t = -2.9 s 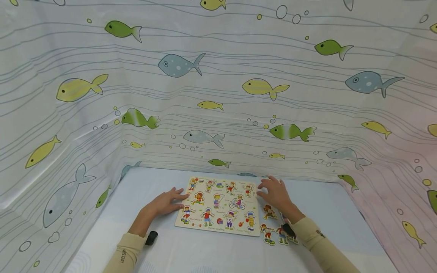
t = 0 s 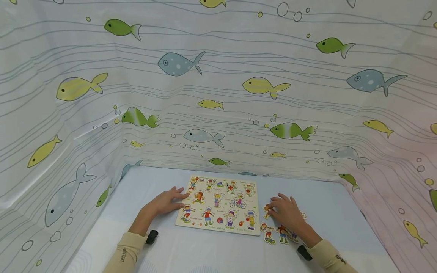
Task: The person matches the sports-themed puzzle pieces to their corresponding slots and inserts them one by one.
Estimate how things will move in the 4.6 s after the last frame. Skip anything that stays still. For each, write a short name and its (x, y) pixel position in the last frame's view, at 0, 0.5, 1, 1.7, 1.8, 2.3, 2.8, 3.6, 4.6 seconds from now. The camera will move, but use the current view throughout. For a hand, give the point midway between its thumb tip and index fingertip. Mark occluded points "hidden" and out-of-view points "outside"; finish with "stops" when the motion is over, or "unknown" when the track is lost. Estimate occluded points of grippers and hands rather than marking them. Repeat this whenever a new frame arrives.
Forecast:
running child puzzle piece: (270, 211) (269, 209) (268, 208) (259, 201) (257, 200) (246, 200) (234, 201) (221, 200) (207, 198)

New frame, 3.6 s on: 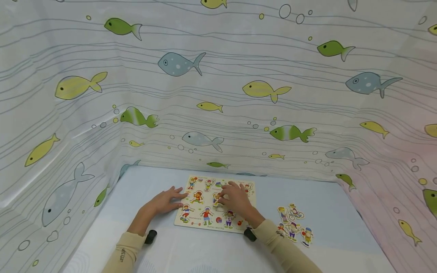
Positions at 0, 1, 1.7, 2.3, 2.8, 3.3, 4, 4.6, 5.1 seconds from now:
running child puzzle piece: (219, 201) (205, 199) (199, 198) stops
right hand: (214, 202) (199, 201) (193, 201) (192, 199) (193, 200) (199, 200) (205, 204) (217, 205) (227, 205)

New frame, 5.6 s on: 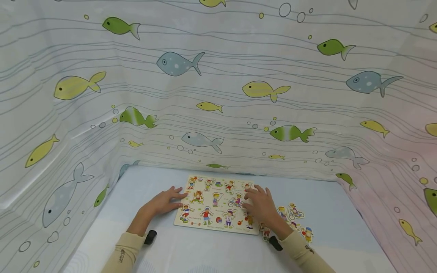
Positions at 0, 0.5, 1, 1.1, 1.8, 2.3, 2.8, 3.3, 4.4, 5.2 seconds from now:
golfing child puzzle piece: (283, 212) (283, 212) (283, 212) (283, 212) (283, 212) (283, 213) (283, 213) (282, 213) (263, 206) (244, 202)
right hand: (240, 205) (252, 205) (263, 206) (265, 207) (274, 213) (278, 216) (279, 216) (280, 214) (258, 208) (239, 205)

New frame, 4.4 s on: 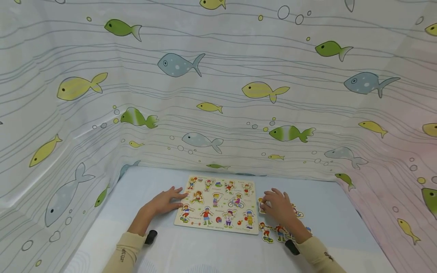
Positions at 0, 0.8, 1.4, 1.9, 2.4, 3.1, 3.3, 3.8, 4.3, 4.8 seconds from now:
golfing child puzzle piece: (263, 206) (244, 202) (231, 200) (223, 200) (218, 200) stops
right hand: (258, 208) (238, 205) (226, 201) (218, 200) (212, 201) (211, 202) (211, 202) (211, 202) (217, 199) (228, 199)

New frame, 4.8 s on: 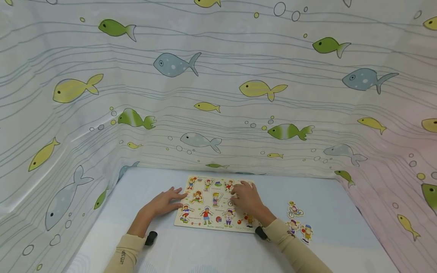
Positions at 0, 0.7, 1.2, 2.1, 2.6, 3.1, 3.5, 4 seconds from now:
right hand: (227, 198) (246, 202) (260, 204) (276, 206) (284, 209) (289, 213) stops

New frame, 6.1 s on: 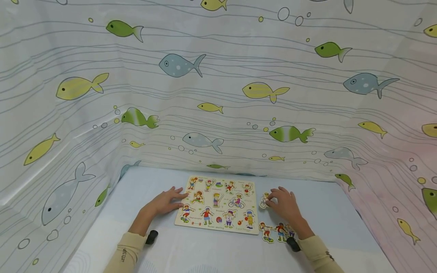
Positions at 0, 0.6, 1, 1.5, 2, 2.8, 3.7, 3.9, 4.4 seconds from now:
cycling child puzzle piece: (268, 202) (257, 201) (251, 202) (244, 201) (240, 201) (237, 201) stops
right hand: (264, 203) (253, 203) (247, 203) (240, 203) (236, 203) (233, 203) (233, 204) (234, 202) (241, 204)

